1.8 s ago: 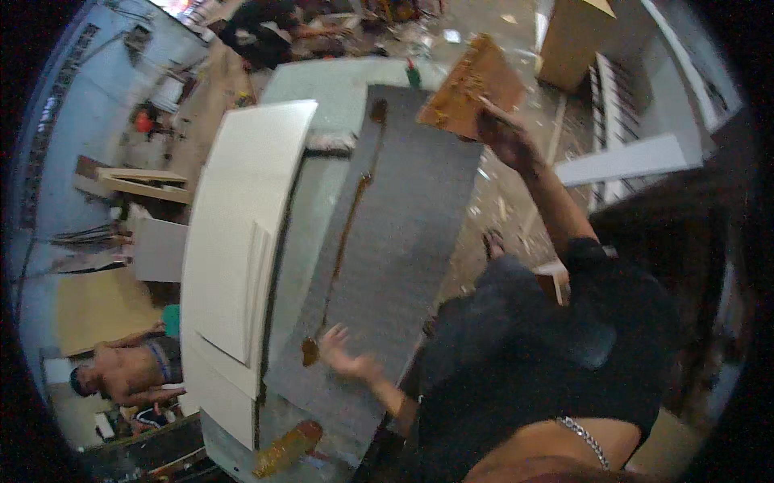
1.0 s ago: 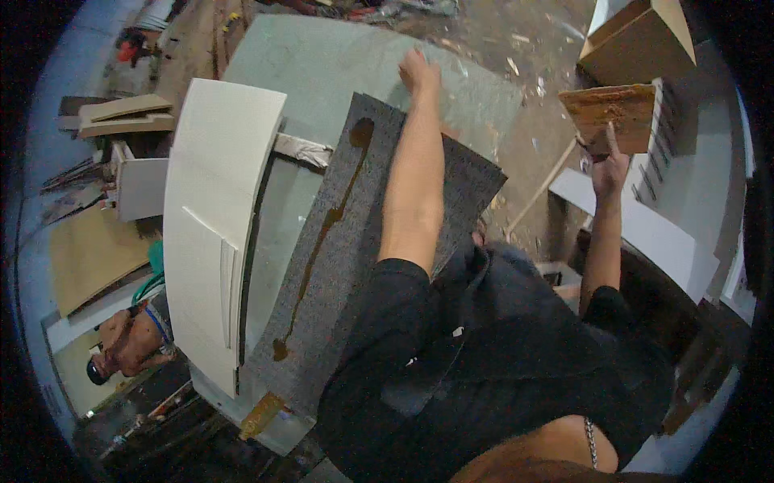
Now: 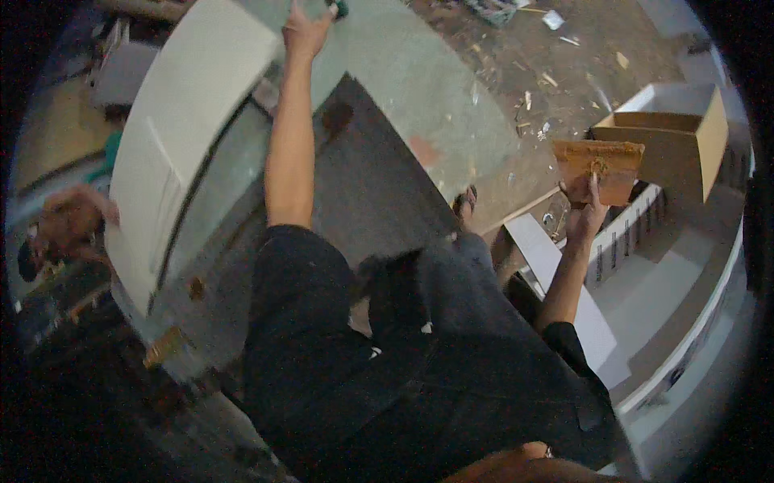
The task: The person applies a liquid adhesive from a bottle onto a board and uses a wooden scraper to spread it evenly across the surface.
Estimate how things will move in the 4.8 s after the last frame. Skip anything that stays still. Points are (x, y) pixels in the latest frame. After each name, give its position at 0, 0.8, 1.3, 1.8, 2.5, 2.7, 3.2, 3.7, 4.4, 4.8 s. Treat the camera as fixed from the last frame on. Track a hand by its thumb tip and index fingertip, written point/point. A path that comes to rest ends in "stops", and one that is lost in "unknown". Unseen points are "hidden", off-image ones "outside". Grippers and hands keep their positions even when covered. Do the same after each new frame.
wooden glue scraper: (597, 170) (437, 87) (451, 94) (446, 85) (382, 127) (381, 114) (374, 116) (382, 126) (373, 99) (362, 107)
left hand: (343, 13)/outside (435, 180)/(389, 155) (354, 166)/(308, 121) (359, 171)/(313, 127) (358, 174)/(317, 124) (359, 173)/(317, 124) (357, 171)/(315, 126) (357, 173)/(316, 128) (359, 171)/(311, 123) (423, 208)/(422, 167)
right hand: (592, 175)/(598, 164) (440, 100)/(430, 93) (450, 102)/(449, 94) (451, 94)/(454, 79) (408, 131)/(382, 111) (403, 116)/(385, 101) (395, 121)/(375, 107) (415, 129)/(384, 118) (396, 104)/(380, 93) (383, 104)/(365, 93)

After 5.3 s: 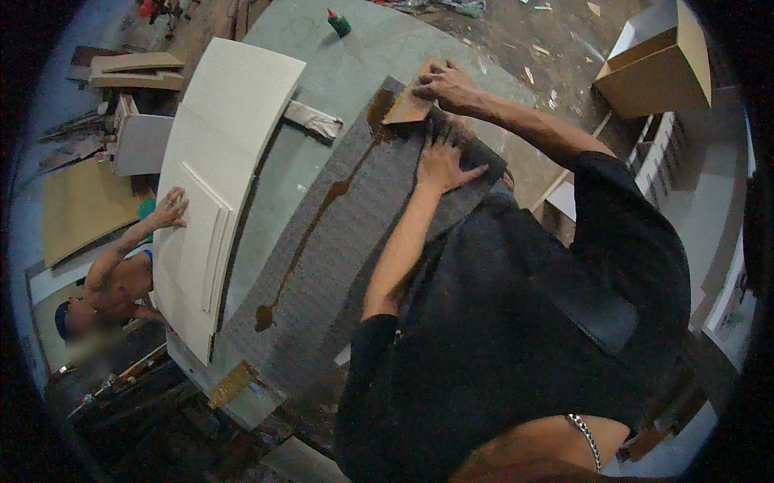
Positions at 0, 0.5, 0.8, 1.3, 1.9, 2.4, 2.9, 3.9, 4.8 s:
wooden glue scraper: (412, 98) (403, 97) (412, 81) (411, 92) (412, 110) (419, 80) (390, 80) (418, 131) (391, 97)
left hand: (486, 171)/(469, 130) (489, 175)/(463, 138) (498, 169)/(470, 139) (491, 157)/(479, 122) (476, 162)/(454, 159) (498, 160)/(493, 130) (483, 159)/(476, 130) stops
right hand: (436, 94)/(410, 90) (421, 92)/(404, 87) (430, 77)/(414, 68) (438, 75)/(417, 73) (439, 106)/(415, 97) (450, 75)/(419, 70) (421, 58)/(396, 62) (447, 114)/(419, 120) (407, 94)/(392, 87)

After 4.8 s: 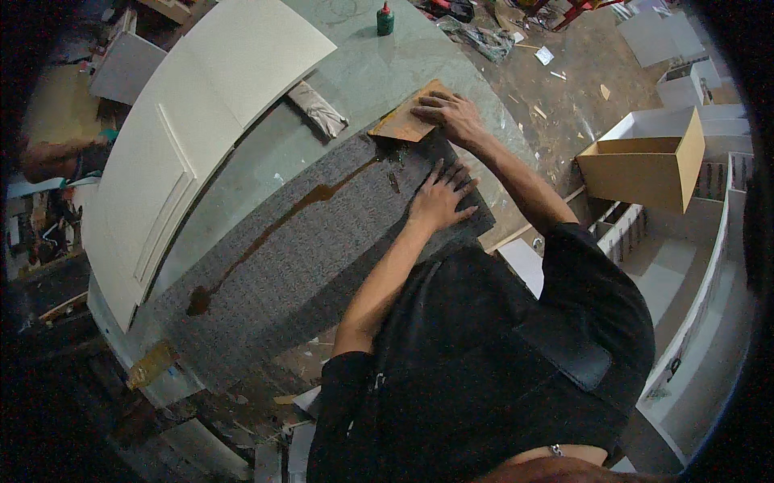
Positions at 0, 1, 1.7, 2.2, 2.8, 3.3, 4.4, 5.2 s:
wooden glue scraper: (410, 116) (417, 106) (429, 99) (431, 110) (415, 132) (414, 124) (498, 228) (377, 155)
left hand: (476, 209)/(478, 178) (473, 209)/(475, 179) (471, 208)/(475, 178) (472, 209)/(476, 179) (485, 231)/(480, 183) (484, 232)/(485, 194) (436, 248)/(418, 218) (447, 249)/(435, 215)
right hand: (427, 120)/(415, 107) (433, 105)/(417, 101) (442, 94)/(424, 94) (453, 108)/(431, 106) (446, 131)/(424, 121) (444, 124)/(424, 115) (525, 224)/(507, 218) (408, 158)/(380, 142)

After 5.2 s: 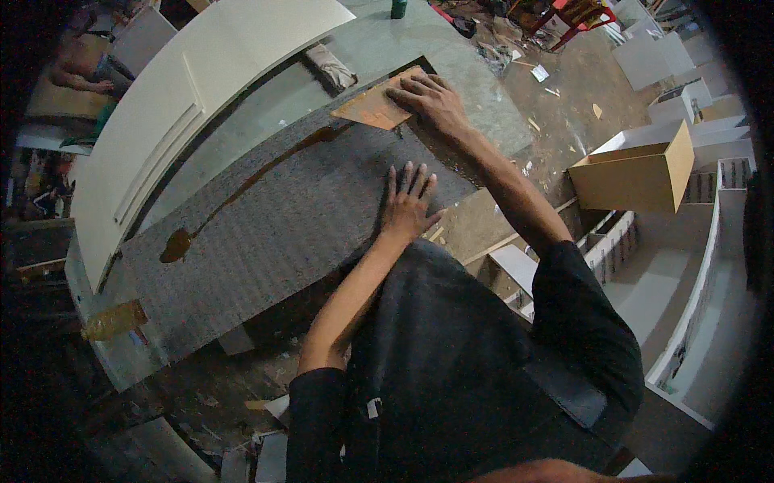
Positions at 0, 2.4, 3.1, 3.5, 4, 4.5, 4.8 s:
wooden glue scraper: (380, 103) (381, 108) (392, 129) (441, 170) (454, 175) (491, 212) (388, 108)
left hand: (443, 212)/(432, 175) (443, 221)/(436, 187) (442, 218)/(435, 192) (410, 229)/(375, 176) (406, 219)/(370, 169) (405, 221)/(379, 170) (405, 229)/(384, 180)
right hand: (409, 108)/(384, 89) (407, 138)/(386, 123) (420, 126)/(405, 115) (467, 168)/(452, 162) (483, 178)/(472, 175) (511, 228)/(503, 212) (434, 118)/(412, 97)

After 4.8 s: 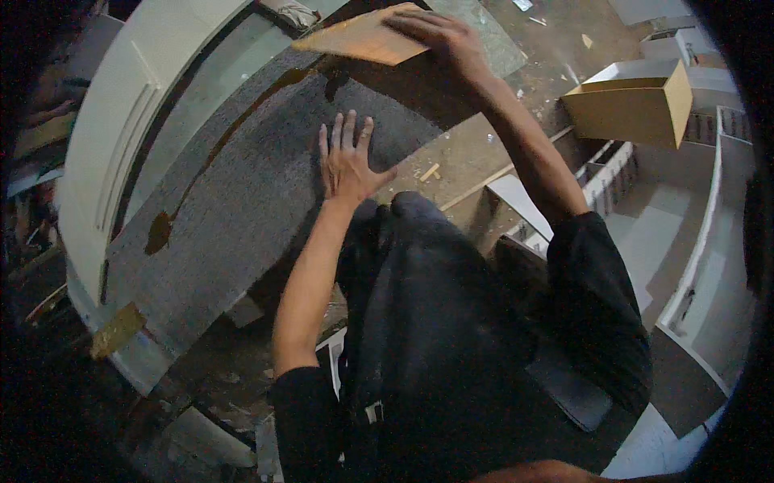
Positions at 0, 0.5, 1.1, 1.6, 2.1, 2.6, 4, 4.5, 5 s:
wooden glue scraper: (363, 36) (321, 52) (334, 67) (331, 59) (329, 58) (335, 60) (440, 156) (405, 119) (279, 79)
left hand: (398, 167)/(369, 116) (409, 176)/(383, 126) (412, 178)/(386, 125) (411, 178)/(385, 126) (415, 173)/(388, 118) (409, 174)/(387, 122) (346, 194)/(317, 160) (354, 201)/(326, 162) (367, 208)/(345, 155)
right hand: (417, 42)/(390, 21) (349, 51)/(328, 33) (363, 63)/(347, 48) (361, 55)/(344, 43) (358, 52)/(343, 40) (353, 53)/(347, 45) (462, 146)/(451, 139) (459, 129)/(426, 108) (315, 64)/(289, 59)

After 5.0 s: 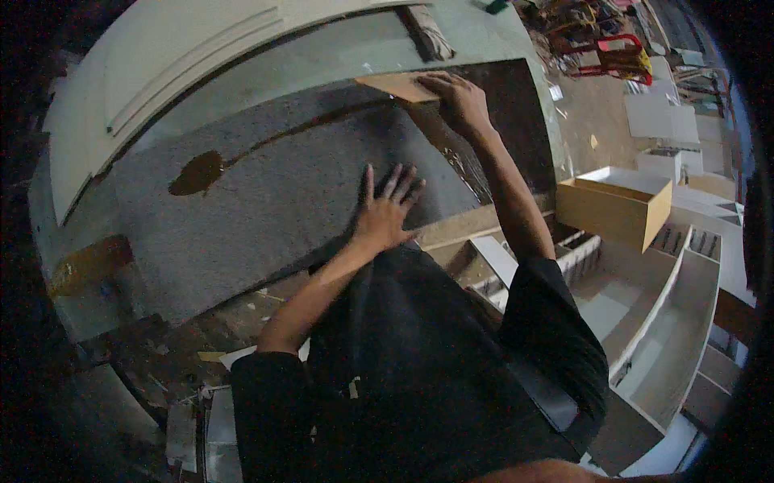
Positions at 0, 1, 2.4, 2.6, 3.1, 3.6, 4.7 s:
wooden glue scraper: (400, 86) (390, 96) (375, 84) (380, 93) (404, 86) (412, 115) (381, 122)
left hand: (422, 231)/(423, 180) (420, 227)/(423, 183) (416, 224)/(421, 180) (419, 223)/(426, 181) (411, 234)/(411, 189) (411, 230)/(401, 180) (378, 238)/(352, 172)
right hand: (439, 93)/(420, 76) (423, 110)/(410, 87) (399, 90)/(386, 73) (412, 103)/(397, 83) (435, 98)/(427, 78) (448, 120)/(439, 105) (417, 136)/(407, 109)

